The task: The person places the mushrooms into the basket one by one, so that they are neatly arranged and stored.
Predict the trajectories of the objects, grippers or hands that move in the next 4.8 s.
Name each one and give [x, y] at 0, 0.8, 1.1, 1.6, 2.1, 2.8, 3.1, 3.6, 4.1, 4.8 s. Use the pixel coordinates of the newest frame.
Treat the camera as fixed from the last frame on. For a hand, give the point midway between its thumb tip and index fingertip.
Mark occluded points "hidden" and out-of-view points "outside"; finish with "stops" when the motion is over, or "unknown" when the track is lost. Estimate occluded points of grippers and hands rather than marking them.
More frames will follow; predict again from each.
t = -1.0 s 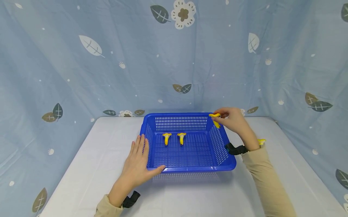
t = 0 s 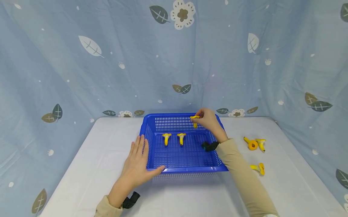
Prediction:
yellow chanterelle mushroom: [195, 121] [195, 131] [196, 134] [196, 138] stops
right hand: [193, 119] [194, 130] [194, 133] [194, 136] [194, 136] [193, 132] [193, 128] [200, 116] [223, 115] [238, 124]

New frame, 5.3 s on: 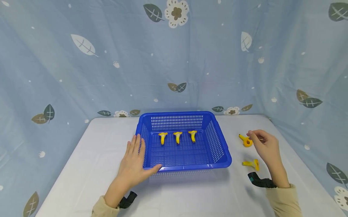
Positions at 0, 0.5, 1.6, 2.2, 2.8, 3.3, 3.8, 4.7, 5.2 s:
yellow chanterelle mushroom: [252, 165] [252, 165] [251, 164] [254, 165] [252, 158] [243, 138] [228, 124] [180, 121] [166, 133]
right hand: [249, 134] [255, 151] [254, 162] [252, 162] [251, 155] [243, 136] [228, 122] [179, 120] [165, 132]

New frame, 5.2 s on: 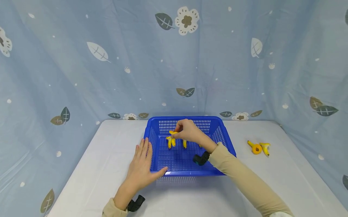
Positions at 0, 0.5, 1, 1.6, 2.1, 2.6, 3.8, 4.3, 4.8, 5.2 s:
yellow chanterelle mushroom: [173, 138] [169, 151] [170, 157] stops
right hand: [173, 137] [168, 149] [167, 155] [167, 155] [168, 152] [171, 142] [235, 127] [252, 128] [257, 136] [259, 143]

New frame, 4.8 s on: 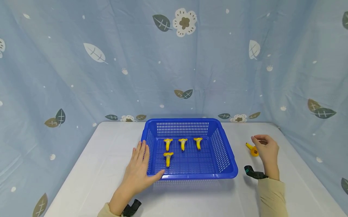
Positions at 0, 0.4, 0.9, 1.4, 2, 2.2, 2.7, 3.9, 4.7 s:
yellow chanterelle mushroom: [252, 149] [252, 149] [252, 149] [251, 148] [245, 148] [244, 149] [242, 151] [245, 147] [242, 132]
right hand: [256, 138] [257, 146] [256, 149] [255, 149] [249, 149] [248, 149] [243, 149] [244, 143] [242, 128]

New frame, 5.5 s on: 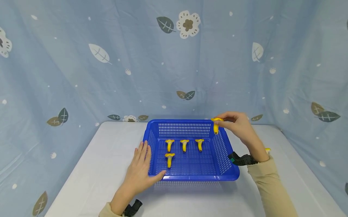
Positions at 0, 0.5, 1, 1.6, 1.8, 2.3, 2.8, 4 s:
yellow chanterelle mushroom: [216, 125] [195, 129] [183, 141] [184, 152] [185, 154] [185, 159] stops
right hand: [215, 121] [194, 127] [183, 139] [184, 151] [185, 152] [185, 157] [184, 159] [188, 139]

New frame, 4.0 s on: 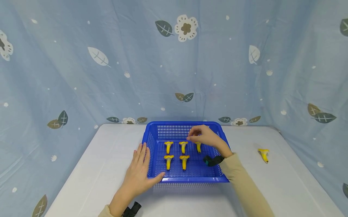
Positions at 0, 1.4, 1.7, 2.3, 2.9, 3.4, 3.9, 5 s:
yellow chanterelle mushroom: [264, 154] [264, 154] [264, 154] [264, 154] [264, 155] [261, 157] [258, 158] [252, 142]
right hand: [186, 140] [249, 132] [261, 135] [264, 143] [265, 155] [261, 155] [259, 155] [251, 140]

